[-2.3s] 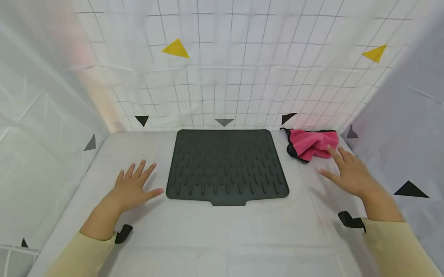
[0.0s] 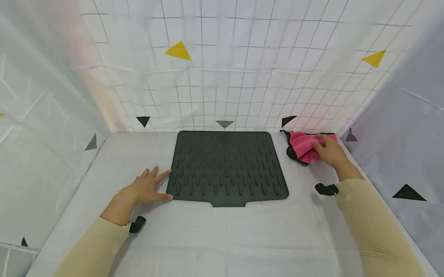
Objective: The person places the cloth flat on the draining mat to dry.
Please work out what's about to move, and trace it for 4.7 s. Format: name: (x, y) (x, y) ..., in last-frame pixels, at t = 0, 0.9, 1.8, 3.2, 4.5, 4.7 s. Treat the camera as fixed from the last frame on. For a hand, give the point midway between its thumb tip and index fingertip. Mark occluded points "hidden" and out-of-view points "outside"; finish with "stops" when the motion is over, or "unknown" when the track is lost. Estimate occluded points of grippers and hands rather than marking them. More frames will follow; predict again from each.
pink cloth with black trim: (309, 146) (310, 150) (308, 145) (251, 139) (234, 157) (234, 157)
right hand: (319, 139) (327, 138) (330, 123) (264, 113) (237, 141) (241, 138)

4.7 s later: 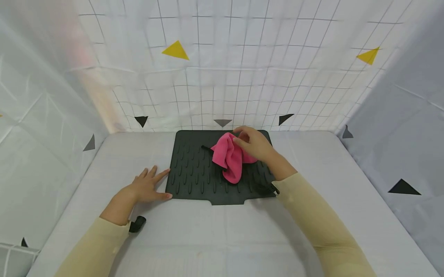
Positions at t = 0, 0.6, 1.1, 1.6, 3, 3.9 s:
pink cloth with black trim: (232, 155) (232, 156) (232, 156) (232, 156) (232, 155) (227, 140)
left hand: (174, 183) (174, 183) (176, 182) (193, 173) (220, 155) (191, 134)
right hand: (239, 136) (253, 137) (262, 141) (264, 147) (254, 160) (268, 115)

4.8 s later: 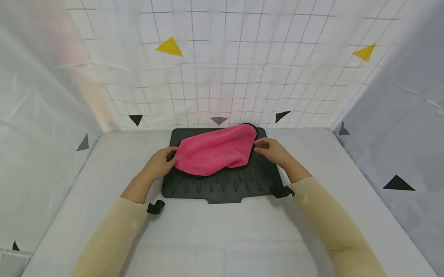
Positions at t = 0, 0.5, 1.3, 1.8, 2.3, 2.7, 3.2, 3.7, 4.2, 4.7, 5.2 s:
pink cloth with black trim: (216, 150) (215, 150) (216, 150) (214, 151) (224, 160) (224, 160) (225, 161) (226, 163) (226, 163) (226, 163) (227, 166)
left hand: (183, 153) (181, 152) (188, 147) (184, 146) (191, 166) (191, 170) (191, 172) (194, 174) (196, 158) (198, 156) (192, 170)
right hand: (260, 146) (256, 156) (248, 153) (253, 141) (263, 153) (262, 160) (262, 165) (264, 166) (264, 150) (263, 149) (266, 161)

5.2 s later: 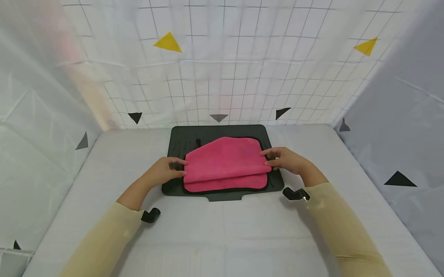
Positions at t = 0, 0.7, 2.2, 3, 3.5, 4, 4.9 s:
left hand: (192, 168) (197, 151) (193, 145) (192, 132) (192, 134) (193, 135) (193, 143)
right hand: (267, 158) (262, 146) (264, 140) (259, 128) (258, 130) (257, 133) (258, 138)

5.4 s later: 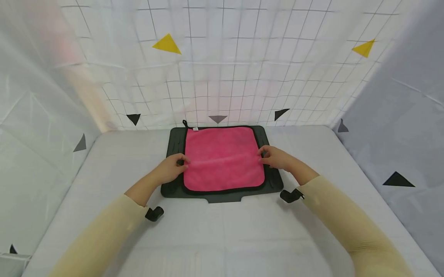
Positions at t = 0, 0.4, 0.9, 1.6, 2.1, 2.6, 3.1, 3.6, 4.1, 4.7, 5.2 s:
left hand: (193, 165) (194, 175) (193, 177) (196, 173) (218, 172) unknown
right hand: (262, 157) (263, 168) (267, 173) (259, 166) (231, 170) unknown

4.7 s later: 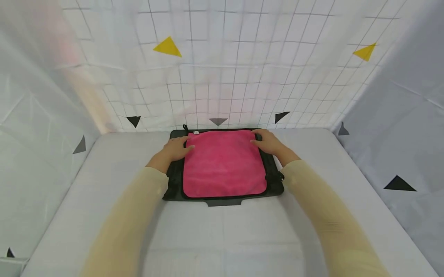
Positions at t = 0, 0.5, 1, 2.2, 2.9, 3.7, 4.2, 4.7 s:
left hand: (196, 142) (198, 142) (197, 140) (204, 142) (210, 143) (205, 148) (198, 166) (196, 171)
right hand: (256, 136) (254, 137) (255, 136) (246, 139) (246, 137) (249, 145) (252, 164) (257, 166)

